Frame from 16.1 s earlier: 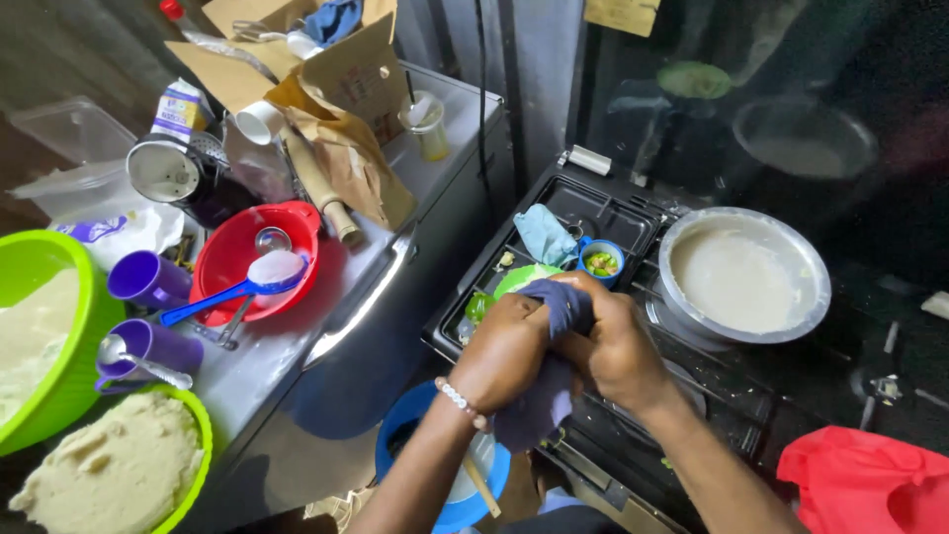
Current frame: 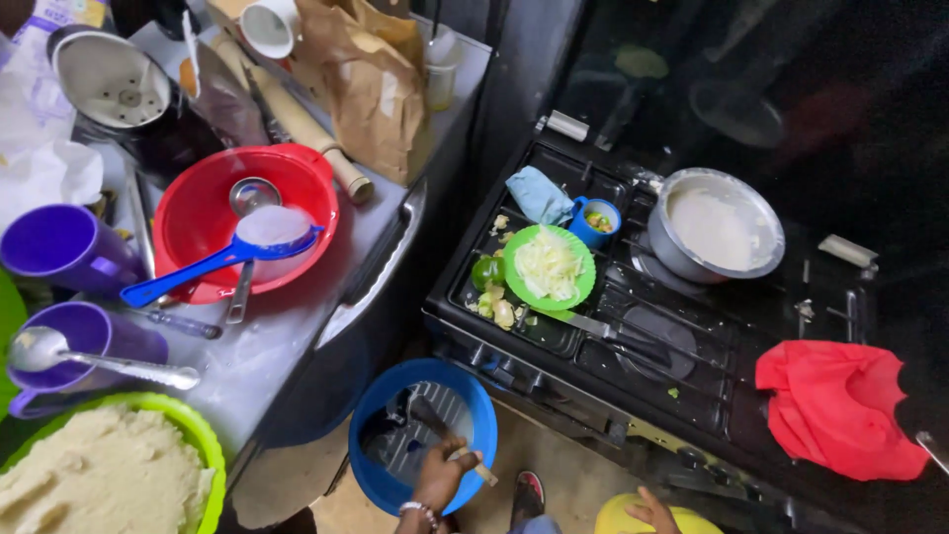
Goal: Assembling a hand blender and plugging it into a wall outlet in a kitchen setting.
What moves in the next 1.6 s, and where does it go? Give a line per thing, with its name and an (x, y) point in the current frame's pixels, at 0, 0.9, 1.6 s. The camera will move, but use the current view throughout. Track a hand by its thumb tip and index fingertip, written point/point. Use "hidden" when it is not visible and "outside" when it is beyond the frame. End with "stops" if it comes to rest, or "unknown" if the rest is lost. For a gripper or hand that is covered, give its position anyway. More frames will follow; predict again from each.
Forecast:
wooden cooking spoon: (452, 441) hidden (486, 425)
left hand: (482, 454)/(470, 441) (500, 381)/(492, 380) (443, 481)/(420, 476)
right hand: (644, 515)/(639, 480) (643, 340)/(632, 332) (594, 253)/(590, 224)

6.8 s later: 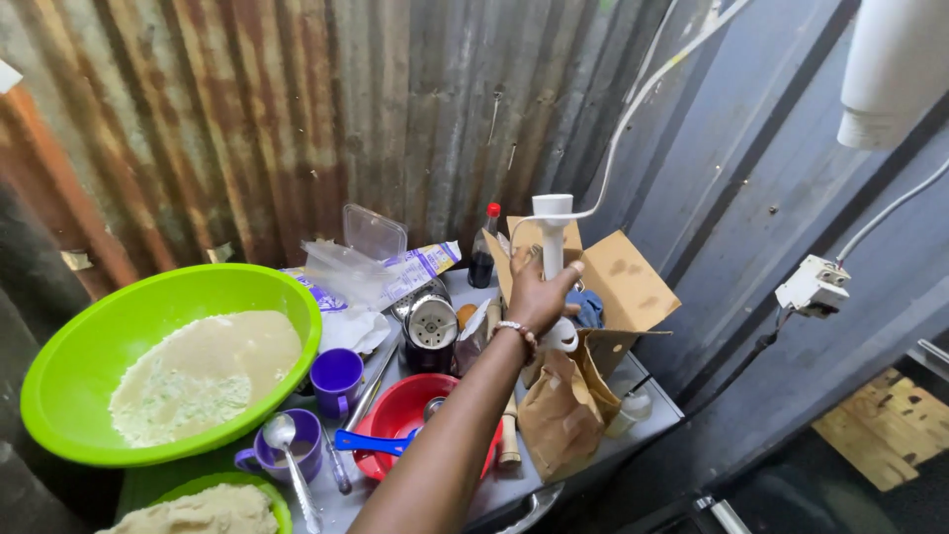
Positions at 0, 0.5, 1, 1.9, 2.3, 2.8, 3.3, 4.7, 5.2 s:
white hand blender shaft: (553, 264) (498, 188) (487, 97) (382, 304) (343, 513) outside outside outside outside
white hand blender motor body with cord and plug: hidden hidden (854, 441) outside outside outside outside outside outside
left hand: (583, 267)/(570, 262) (503, 209)/(492, 166) (531, 110)/(520, 86) (483, 330)/(475, 319) (438, 520)/(432, 507) outside outside outside outside

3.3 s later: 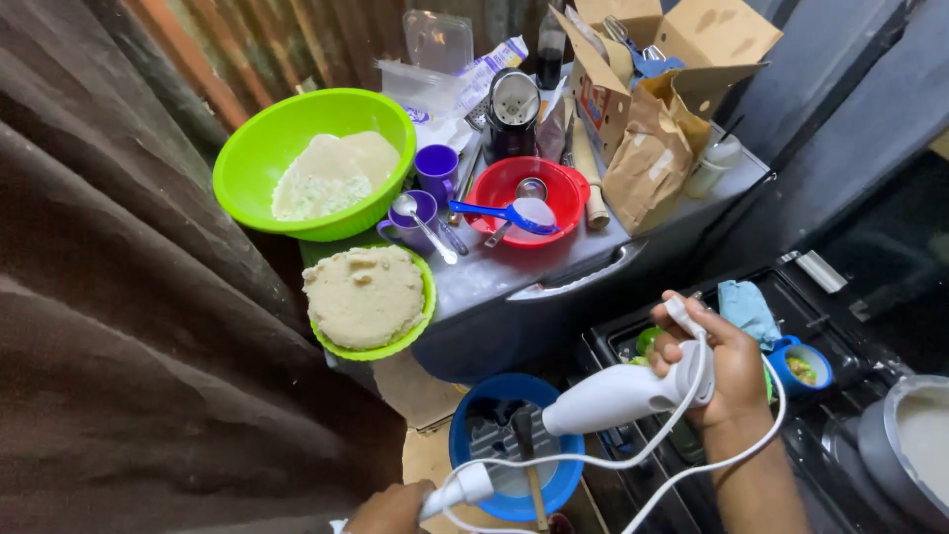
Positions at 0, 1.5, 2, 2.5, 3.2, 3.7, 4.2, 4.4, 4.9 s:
white hand blender shaft: (433, 503) (735, 477) (748, 440) (716, 430) stops
white hand blender motor body with cord and plug: (630, 393) outside outside outside (689, 510) (553, 477) (541, 462) (540, 458) (532, 443)
left hand: (430, 532)/(435, 512) (770, 487)/(745, 472) (763, 440)/(773, 437) (757, 471)/(754, 469) (573, 443)/(589, 434) (519, 450)/(530, 442) (512, 438)/(513, 437) (508, 430)/(510, 432) (500, 413)/(508, 419)
right hand: (688, 303)/(668, 298) outside outside outside (562, 472)/(538, 416) (606, 502)/(577, 455) (610, 475)/(612, 450) (605, 468)/(611, 431) (606, 437)/(585, 410)

